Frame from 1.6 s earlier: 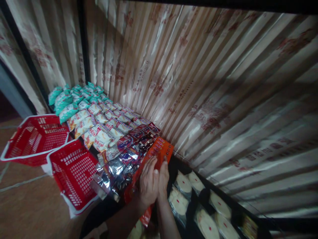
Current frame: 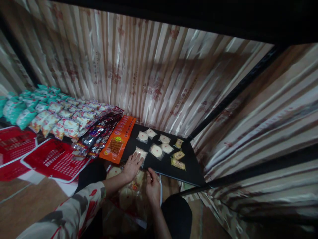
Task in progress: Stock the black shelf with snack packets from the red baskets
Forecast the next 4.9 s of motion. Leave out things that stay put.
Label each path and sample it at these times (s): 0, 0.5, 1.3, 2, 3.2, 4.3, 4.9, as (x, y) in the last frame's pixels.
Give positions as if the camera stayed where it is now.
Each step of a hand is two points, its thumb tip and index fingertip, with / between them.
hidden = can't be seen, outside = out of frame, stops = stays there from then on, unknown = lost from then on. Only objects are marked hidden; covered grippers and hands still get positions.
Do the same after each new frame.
round white pastry packet: (140, 155) (143, 155) (139, 139) (147, 131) (141, 125) stops
round white pastry packet: (143, 137) (143, 137) (143, 137) (143, 137) (143, 137) (145, 160) (141, 152)
left hand: (138, 166)/(143, 159) (139, 150)/(142, 150) (140, 131)/(140, 131) unknown
right hand: (149, 174)/(148, 169) (149, 160)/(152, 152) (142, 135)/(142, 136) (148, 129)/(148, 132) (146, 124)/(147, 124) (149, 156)/(144, 154) (145, 151)/(142, 151)

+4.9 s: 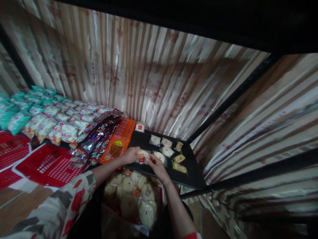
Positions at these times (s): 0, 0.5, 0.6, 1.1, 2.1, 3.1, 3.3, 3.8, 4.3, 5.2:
round white pastry packet: (143, 157) (142, 149) (141, 147) (140, 136) (140, 128) stops
round white pastry packet: (155, 140) (155, 140) (155, 140) (155, 140) (155, 140) (156, 137) (155, 137) (142, 149) (139, 163) (139, 161)
left hand: (142, 157)/(141, 155) (139, 148)/(139, 147) (138, 146)/(139, 145) (137, 136)/(138, 134) (139, 135)/(140, 129) (146, 138)/(148, 134) (150, 144)/(153, 139) (143, 159)/(145, 148) (137, 170)/(141, 163) (136, 158)/(136, 154)
right hand: (148, 157)/(144, 156) (146, 149)/(145, 151) (145, 147)/(144, 149) (144, 136)/(143, 137) (144, 129)/(143, 130) (152, 135)/(153, 131) (153, 138)/(153, 136) (145, 149)/(142, 146) (143, 164)/(138, 160) (140, 159)/(140, 158)

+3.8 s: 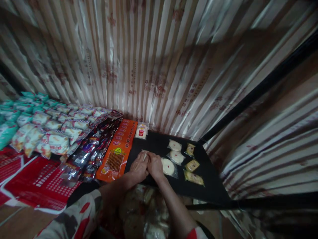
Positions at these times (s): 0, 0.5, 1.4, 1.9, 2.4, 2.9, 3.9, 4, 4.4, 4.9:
round white pastry packet: (146, 156) (143, 175) (142, 174) (140, 161) (141, 147) (142, 138) (142, 134) stops
left hand: (147, 170)/(149, 155) (141, 185)/(146, 176) (139, 171)/(139, 165) (137, 161)/(137, 154) (138, 149)/(137, 141) (140, 148)/(141, 138) (141, 146)/(142, 137) (141, 146)/(142, 137) (147, 151)/(149, 144) (165, 181)/(168, 168)
right hand: (149, 156)/(146, 153) (148, 178)/(141, 173) (143, 174)/(143, 171) (142, 162)/(143, 162) (144, 148)/(144, 147) (144, 138)/(144, 138) (144, 135)/(145, 134) (145, 136)/(146, 134) (155, 144)/(154, 141) (168, 171)/(166, 165)

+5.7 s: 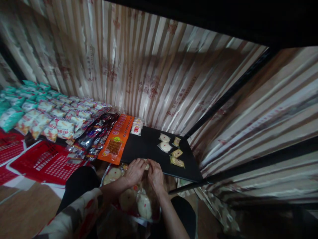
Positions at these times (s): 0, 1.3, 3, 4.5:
round white pastry packet: (147, 165) (139, 152) (136, 134) (137, 130)
left hand: (144, 169)/(147, 164) (136, 151)/(138, 152) (134, 141)/(135, 134) (136, 140)/(136, 132)
right hand: (152, 167)/(147, 160) (143, 152)/(144, 151) (140, 133)/(140, 132) (140, 132)/(142, 130)

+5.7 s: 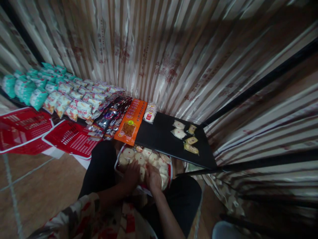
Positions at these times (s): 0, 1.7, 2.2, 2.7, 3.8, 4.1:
round white pastry packet: (143, 173) (142, 172) (140, 163) (145, 153) (151, 131) (151, 128)
left hand: (136, 173)/(140, 167) (140, 170)/(141, 164) (139, 160)/(139, 156) (143, 150)/(142, 149) (146, 135)/(145, 130) (147, 134)/(146, 127)

